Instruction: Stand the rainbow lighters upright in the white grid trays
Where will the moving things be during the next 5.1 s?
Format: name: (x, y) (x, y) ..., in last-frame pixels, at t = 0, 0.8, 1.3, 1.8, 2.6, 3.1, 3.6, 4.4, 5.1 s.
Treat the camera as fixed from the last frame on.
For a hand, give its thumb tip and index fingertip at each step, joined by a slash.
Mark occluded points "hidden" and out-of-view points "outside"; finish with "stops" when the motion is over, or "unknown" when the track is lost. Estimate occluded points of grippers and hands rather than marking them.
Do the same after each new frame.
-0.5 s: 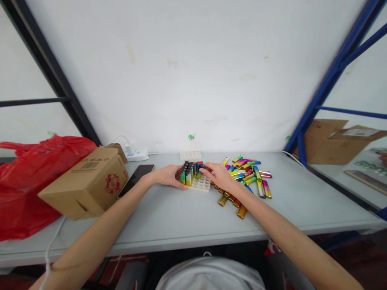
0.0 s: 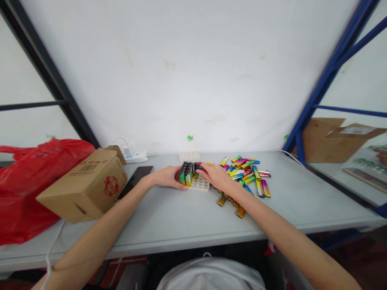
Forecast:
silver-gold lighter: (224, 162) (220, 164) (216, 163) (216, 157) (213, 165) (202, 176) (197, 174) stops
right hand: (198, 172)/(200, 171) (218, 162)/(219, 163) (220, 165)/(216, 161) (213, 157)/(212, 154) (206, 165)/(216, 171) (199, 169)/(207, 176) (194, 172)/(201, 176) (223, 159)/(225, 155) (233, 166)/(235, 162)

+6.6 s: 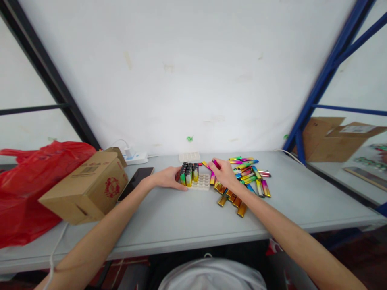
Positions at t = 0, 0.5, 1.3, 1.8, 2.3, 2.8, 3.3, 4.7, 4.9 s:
magenta-gold lighter: (216, 164) (215, 165) (212, 164) (203, 174) (196, 177) stops
green-gold lighter: (235, 159) (235, 159) (235, 159) (235, 159) (235, 159) (232, 160) (231, 161) (221, 163) (218, 163)
right hand: (209, 163)/(216, 171) (208, 164)/(215, 172) (205, 164)/(211, 171) (198, 171)/(204, 177) (193, 179)/(198, 175) (215, 160)/(215, 164) (232, 165)/(232, 162) (216, 155)/(216, 160) (215, 153)/(220, 168)

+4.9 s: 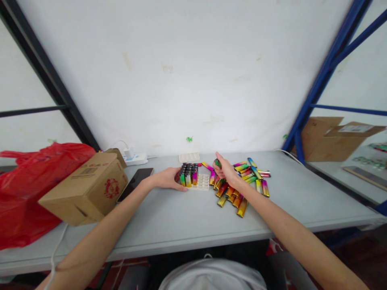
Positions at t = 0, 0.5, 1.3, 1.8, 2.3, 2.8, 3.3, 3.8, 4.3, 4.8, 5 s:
green-gold lighter: (218, 164) (214, 167) (209, 167) (196, 179) stops
blue-gold lighter: (252, 163) (252, 163) (252, 163) (252, 163) (252, 163) (252, 160) (243, 153) (219, 163) (216, 165) (216, 162) (209, 168)
right hand: (214, 154)/(219, 168) (211, 158)/(216, 172) (202, 167)/(205, 171) (194, 179)/(200, 180) (201, 169)/(207, 174) (249, 160)/(253, 159) (243, 156)/(241, 151) (210, 160)/(220, 170) (209, 163)/(218, 172) (209, 162)/(213, 168) (206, 165)/(212, 171)

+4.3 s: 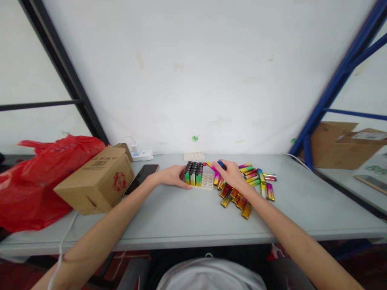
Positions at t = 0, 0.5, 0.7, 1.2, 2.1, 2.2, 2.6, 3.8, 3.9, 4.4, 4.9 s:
blue-gold lighter: (222, 165) (221, 162) (215, 167) (206, 169) stops
pink-gold lighter: hidden hidden hidden hidden hidden hidden hidden (219, 169) (219, 169) (221, 167) (212, 175)
right hand: (214, 163)/(222, 172) (214, 161)/(218, 168) (211, 164)/(217, 171) (207, 171)/(209, 174) (215, 184)/(213, 167) (213, 185)/(211, 167) (215, 186)/(210, 167) (214, 161)/(217, 171) (215, 160)/(220, 175) (219, 158)/(222, 173) (210, 168)/(214, 175)

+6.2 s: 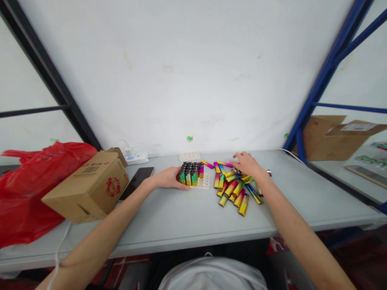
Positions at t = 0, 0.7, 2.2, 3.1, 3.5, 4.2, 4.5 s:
magenta-gold lighter: (226, 164) hidden (220, 162) (213, 162) (204, 172) (201, 174) (201, 174)

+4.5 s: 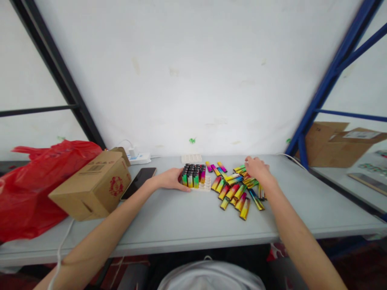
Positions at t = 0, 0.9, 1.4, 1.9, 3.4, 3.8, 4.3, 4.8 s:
green-gold lighter: (239, 168) (234, 168) (233, 163) (226, 159) (209, 177) (203, 179) stops
right hand: (247, 163)/(246, 161) (234, 167)/(235, 165) (235, 163)/(235, 162) (223, 156)/(228, 163) (207, 170)/(208, 171) (201, 177)/(205, 177) (216, 165)/(219, 171) (253, 168)/(252, 163)

